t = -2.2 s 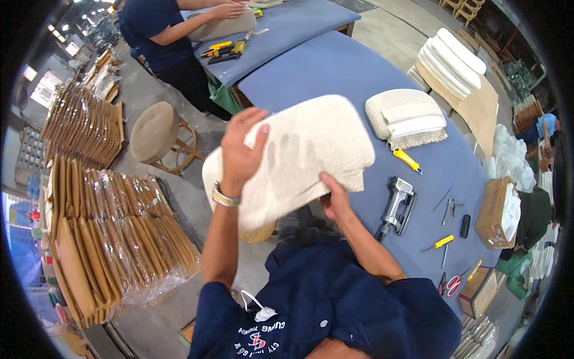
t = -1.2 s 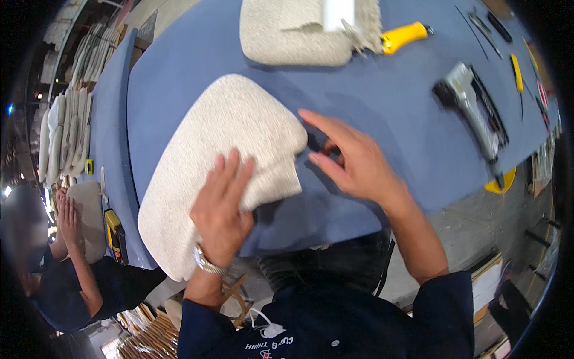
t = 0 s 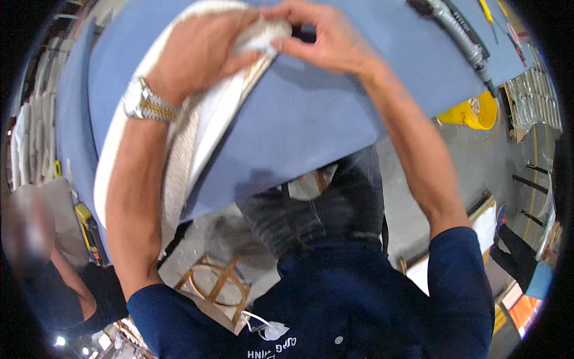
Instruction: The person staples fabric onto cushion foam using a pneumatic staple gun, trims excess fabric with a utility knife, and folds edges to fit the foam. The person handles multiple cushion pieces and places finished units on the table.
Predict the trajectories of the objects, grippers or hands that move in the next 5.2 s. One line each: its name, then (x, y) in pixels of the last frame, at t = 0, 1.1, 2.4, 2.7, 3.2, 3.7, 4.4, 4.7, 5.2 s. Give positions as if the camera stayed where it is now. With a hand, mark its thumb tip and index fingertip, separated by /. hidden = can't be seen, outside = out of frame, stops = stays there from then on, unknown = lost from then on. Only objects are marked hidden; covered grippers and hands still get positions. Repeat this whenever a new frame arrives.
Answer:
cream fabric-covered cushion: (184, 112) (175, 136) (97, 160) (89, 152) (162, 101) (184, 119) (33, 128) (66, 100) (177, 48)
left hand: (255, 53)/(254, 18) (245, 40)/(234, 17) (74, 113)/(75, 89) (66, 103)/(62, 95) (172, 34)/(182, 18) (262, 85)/(277, 62) unknown
right hand: (265, 50)/(261, 18) (262, 33)/(254, 16) (276, 4)/(265, 4) (279, 6)/(270, 6) (271, 11)/(263, 10) outside outside unknown

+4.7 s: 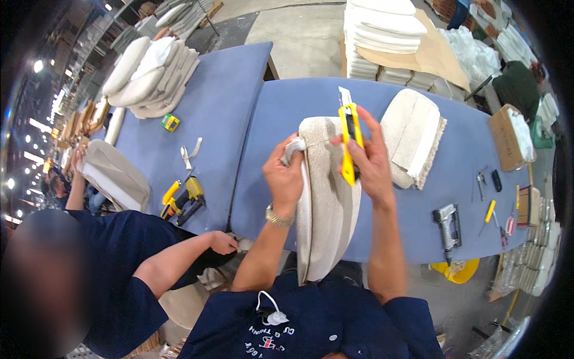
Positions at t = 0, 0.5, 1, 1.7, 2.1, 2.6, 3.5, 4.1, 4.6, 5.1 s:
cream fabric-covered cushion: (325, 197) (350, 195) (365, 186) (365, 173) (366, 173) (368, 175) (368, 179) (364, 179) stops
yellow and black utility knife: (350, 139) (393, 139) (399, 139) (385, 151) (383, 151) (385, 149) stops
left hand: (299, 150)/(296, 136) (339, 142)/(341, 130) (361, 128)/(357, 130) (358, 128)/(355, 131) (358, 128)/(355, 131) (359, 129)/(357, 131) (359, 131)/(357, 133) (360, 132)/(360, 124) (360, 130)/(359, 127) (360, 129)/(357, 127)
right hand: (349, 142)/(354, 112) (390, 144)/(385, 129) (395, 134)/(391, 120) (375, 144)/(376, 133) (372, 143)/(372, 131) (375, 140)/(373, 131) (379, 145)/(377, 137) stops

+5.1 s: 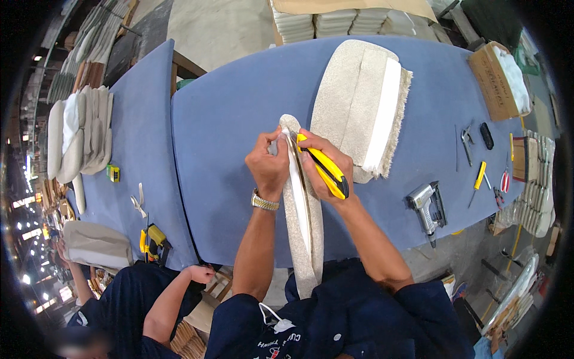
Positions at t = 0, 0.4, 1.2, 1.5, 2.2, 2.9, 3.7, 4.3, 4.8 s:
cream fabric-covered cushion: (301, 205) (301, 203) (299, 203) (300, 202) (305, 204) (306, 204) (238, 204) (250, 206) (242, 196)
yellow and black utility knife: (323, 166) (326, 169) (322, 165) (320, 165) (330, 160) (415, 156) (408, 161) (404, 164) (404, 164)
left hand: (281, 135)/(278, 132) (285, 134)/(284, 130) (279, 133)/(276, 133) (279, 134)/(276, 134) (284, 130)/(281, 132) (285, 130)/(281, 124) (261, 177)/(261, 174) (296, 211)/(293, 202) (310, 183)/(310, 169)
right hand: (306, 155)/(303, 144) (310, 156)/(309, 142) (306, 153)/(303, 141) (304, 153)/(302, 141) (312, 150)/(307, 141) (408, 154)/(423, 149) (285, 145)/(286, 133) (319, 194)/(309, 188) (315, 182)/(316, 168)

